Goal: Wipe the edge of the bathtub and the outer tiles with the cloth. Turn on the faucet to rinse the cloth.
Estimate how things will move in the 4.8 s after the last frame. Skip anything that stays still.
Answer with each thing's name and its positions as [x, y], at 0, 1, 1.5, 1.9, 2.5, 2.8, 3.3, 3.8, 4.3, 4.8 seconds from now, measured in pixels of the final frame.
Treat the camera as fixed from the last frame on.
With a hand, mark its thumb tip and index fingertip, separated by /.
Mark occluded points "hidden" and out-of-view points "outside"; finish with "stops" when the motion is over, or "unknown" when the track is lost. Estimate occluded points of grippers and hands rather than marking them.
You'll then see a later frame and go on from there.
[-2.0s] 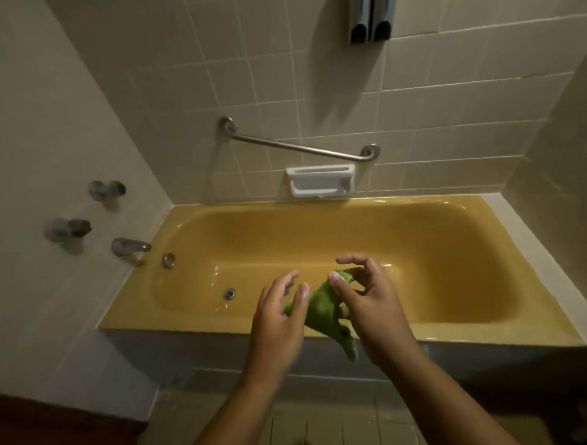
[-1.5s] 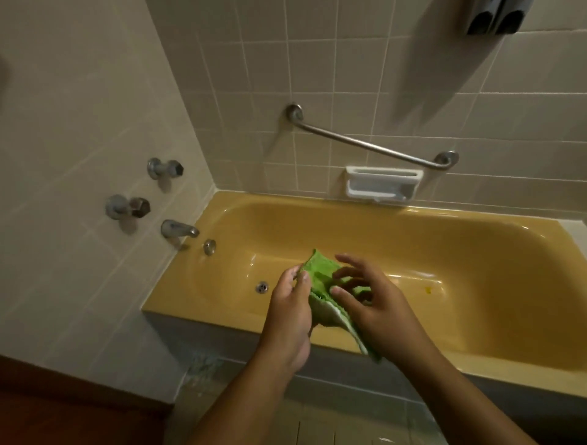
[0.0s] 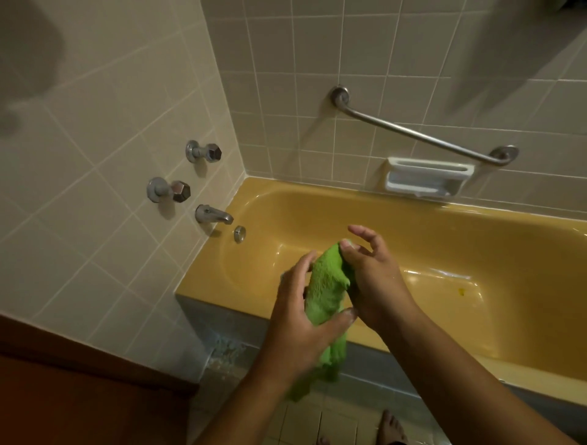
green cleaning cloth: [327, 298] [323, 287] [327, 289] [336, 305] [342, 318] [341, 307] [336, 304] [309, 311] [275, 274] [239, 211]
left hand: [354, 312]/[320, 254] [310, 270]/[324, 265] [312, 261]/[328, 265] [315, 258]/[332, 255] [326, 256]/[324, 249] [339, 252]/[342, 243] [316, 230]/[321, 236] [277, 268]/[267, 279] [263, 232]/[262, 231] [232, 184]/[230, 185]
right hand: [342, 243]/[346, 226] [309, 301]/[317, 282] [319, 286]/[326, 277] [334, 272]/[328, 265] [342, 261]/[333, 264] [345, 254]/[337, 256] [363, 250]/[358, 262] [351, 289]/[370, 306] [296, 250]/[301, 252] [246, 189]/[240, 192]

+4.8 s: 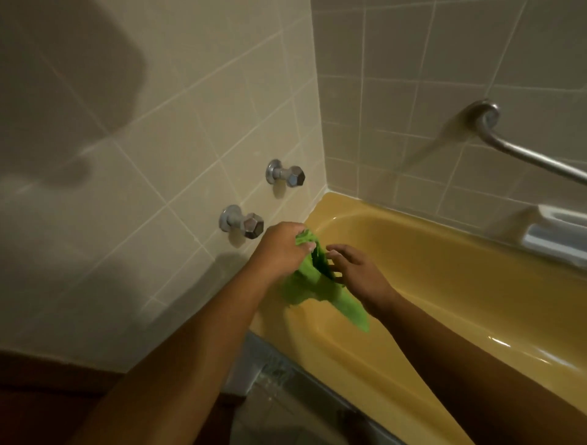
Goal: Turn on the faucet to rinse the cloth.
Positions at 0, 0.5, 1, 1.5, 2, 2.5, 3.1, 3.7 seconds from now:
green cleaning cloth: [316, 280] [291, 244] [291, 240] [289, 236] [289, 239] [288, 239] [289, 245] [314, 278]
left hand: [313, 242]/[310, 241] [270, 214]/[271, 215] [268, 210]/[267, 213] [270, 208]/[268, 212] [270, 209]/[268, 212] [269, 207]/[268, 210] [271, 212]/[272, 210] [307, 240]/[307, 244]
right hand: [330, 251]/[322, 249] [299, 172]/[297, 178] [285, 176]/[289, 174] [279, 174]/[286, 176] [282, 173]/[282, 176] [282, 171]/[284, 175] [280, 222]/[279, 220] [326, 260]/[324, 263]

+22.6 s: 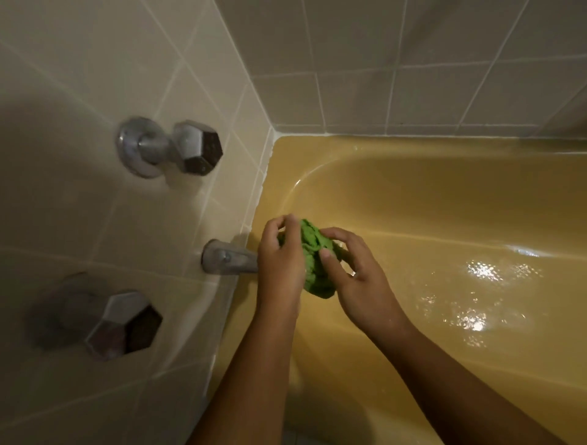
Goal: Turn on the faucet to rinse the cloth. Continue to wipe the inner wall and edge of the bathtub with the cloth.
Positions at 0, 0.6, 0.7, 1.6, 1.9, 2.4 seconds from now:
green cleaning cloth: [316, 260] [185, 222] [158, 228] [165, 253] [163, 253] [232, 345]
chrome faucet knob: [191, 148] [191, 148] [180, 148] [166, 141] [182, 143] [102, 140]
left hand: [304, 235]/[301, 216] [176, 220]/[151, 160] [155, 230]/[131, 171] [159, 243]/[146, 198] [154, 244]/[142, 198] [214, 322]/[186, 268]
right hand: [326, 249]/[319, 231] [199, 154]/[185, 119] [178, 170]/[174, 128] [176, 124]/[192, 151] [206, 138]/[184, 165] [269, 376]/[278, 307]

